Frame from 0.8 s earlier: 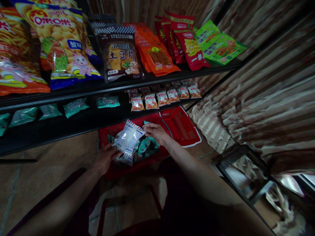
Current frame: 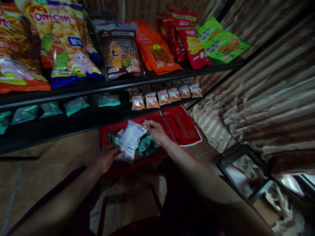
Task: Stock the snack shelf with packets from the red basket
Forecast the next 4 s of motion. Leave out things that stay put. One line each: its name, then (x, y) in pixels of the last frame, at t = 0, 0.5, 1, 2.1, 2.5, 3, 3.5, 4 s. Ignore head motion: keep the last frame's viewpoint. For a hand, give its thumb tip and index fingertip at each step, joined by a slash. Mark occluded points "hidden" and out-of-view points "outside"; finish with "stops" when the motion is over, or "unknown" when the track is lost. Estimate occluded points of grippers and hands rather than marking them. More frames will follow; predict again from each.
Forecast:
white and orange snack packet: (130, 138) (126, 135) (126, 132) (119, 136) (126, 134) (125, 136) (119, 138) (117, 147)
left hand: (120, 147)/(120, 147) (118, 145)/(116, 144) (119, 143)/(117, 142) (131, 152)/(136, 151) (127, 148)/(131, 146) (115, 134)/(117, 135) (112, 135)/(112, 135) (110, 138)/(110, 138)
right hand: (143, 126)/(143, 125) (139, 128)/(142, 124) (131, 140)/(133, 136) (131, 138)/(130, 139) (134, 135)/(137, 137) (132, 139)/(136, 139) (132, 139)/(133, 139) (126, 153)/(129, 153)

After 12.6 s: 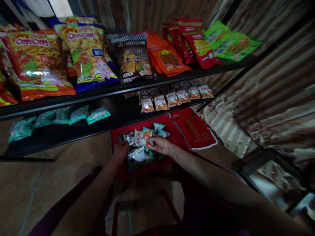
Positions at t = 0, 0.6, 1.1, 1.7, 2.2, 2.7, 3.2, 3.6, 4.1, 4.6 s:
white and orange snack packet: (142, 138) (141, 134) (135, 136) (136, 137) (137, 141) (134, 144) (139, 134) (135, 133) (138, 131) (138, 134)
left hand: (129, 144)/(130, 143) (129, 137)/(126, 135) (127, 134)/(122, 130) (126, 132)/(124, 131) (127, 131)/(126, 132) (126, 131)/(125, 133) (139, 143)/(136, 138) (136, 141)/(134, 137) (136, 139)/(134, 140) (135, 140)/(135, 142)
right hand: (147, 142)/(147, 136) (148, 142)/(145, 136) (144, 135)/(145, 136) (144, 141)/(144, 141) (143, 146)/(144, 145) (141, 147)/(142, 147) (144, 143)/(144, 141) (145, 138)/(145, 135) (145, 139)/(147, 135) (144, 133)/(144, 134)

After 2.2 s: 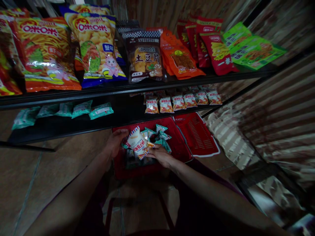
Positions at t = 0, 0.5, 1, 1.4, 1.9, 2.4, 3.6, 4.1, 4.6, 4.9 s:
white and orange snack packet: (139, 143) (136, 146) (141, 136) (138, 135) (141, 132) (140, 135) (150, 137) (150, 137) (136, 136) (134, 134)
left hand: (130, 133)/(128, 132) (129, 131)/(128, 133) (141, 146)/(138, 140) (138, 143)/(135, 138) (138, 141)/(136, 141) (137, 142)/(137, 144) (142, 144)/(143, 147) (140, 146)/(139, 138) (135, 138)/(135, 132) (133, 139)/(134, 133)
right hand: (144, 148)/(145, 147) (142, 150)/(143, 149) (145, 145)/(146, 143) (147, 141)/(147, 138) (147, 141)/(149, 138) (147, 136)/(146, 136) (152, 134)/(152, 133) (151, 133)/(152, 131) (148, 141)/(146, 133) (145, 143)/(146, 144)

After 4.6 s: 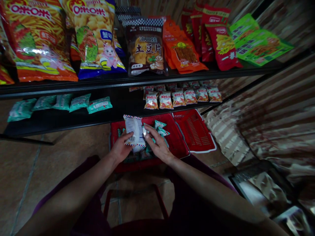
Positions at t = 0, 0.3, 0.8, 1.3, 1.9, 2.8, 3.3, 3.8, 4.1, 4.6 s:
white and orange snack packet: (134, 130) (132, 129) (131, 132) (130, 134) (141, 146) (145, 141) (138, 133) (137, 127) (140, 128) (138, 134)
left hand: (134, 133)/(134, 127) (132, 133)/(133, 128) (121, 124)/(125, 124) (119, 125)/(122, 125) (134, 133)/(136, 136) (141, 148)/(141, 139) (135, 141)/(134, 135) (139, 141)/(134, 129) (142, 146)/(143, 134) (124, 127)/(127, 129)
right hand: (146, 136)/(144, 128) (144, 138)/(144, 139) (143, 140)/(144, 140) (140, 142)/(139, 140) (148, 129)/(149, 131) (154, 125)/(156, 128) (151, 130)/(150, 124) (140, 140)/(140, 129) (144, 134)/(144, 129) (145, 134)/(143, 135)

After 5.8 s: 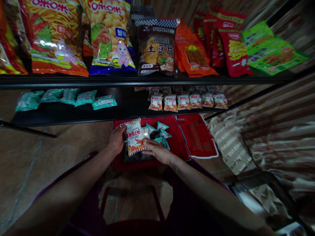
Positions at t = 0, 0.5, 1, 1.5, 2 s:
white and orange snack packet: (134, 136) (144, 145) (144, 142) (137, 135) (137, 134)
left hand: (128, 126)/(126, 126) (139, 133)/(138, 135) (146, 147)/(144, 143) (139, 137)/(137, 136) (139, 142)/(137, 136)
right hand: (143, 142)/(141, 141) (148, 135)/(147, 135) (152, 131)/(150, 132) (145, 143)/(146, 141) (143, 144)/(146, 142)

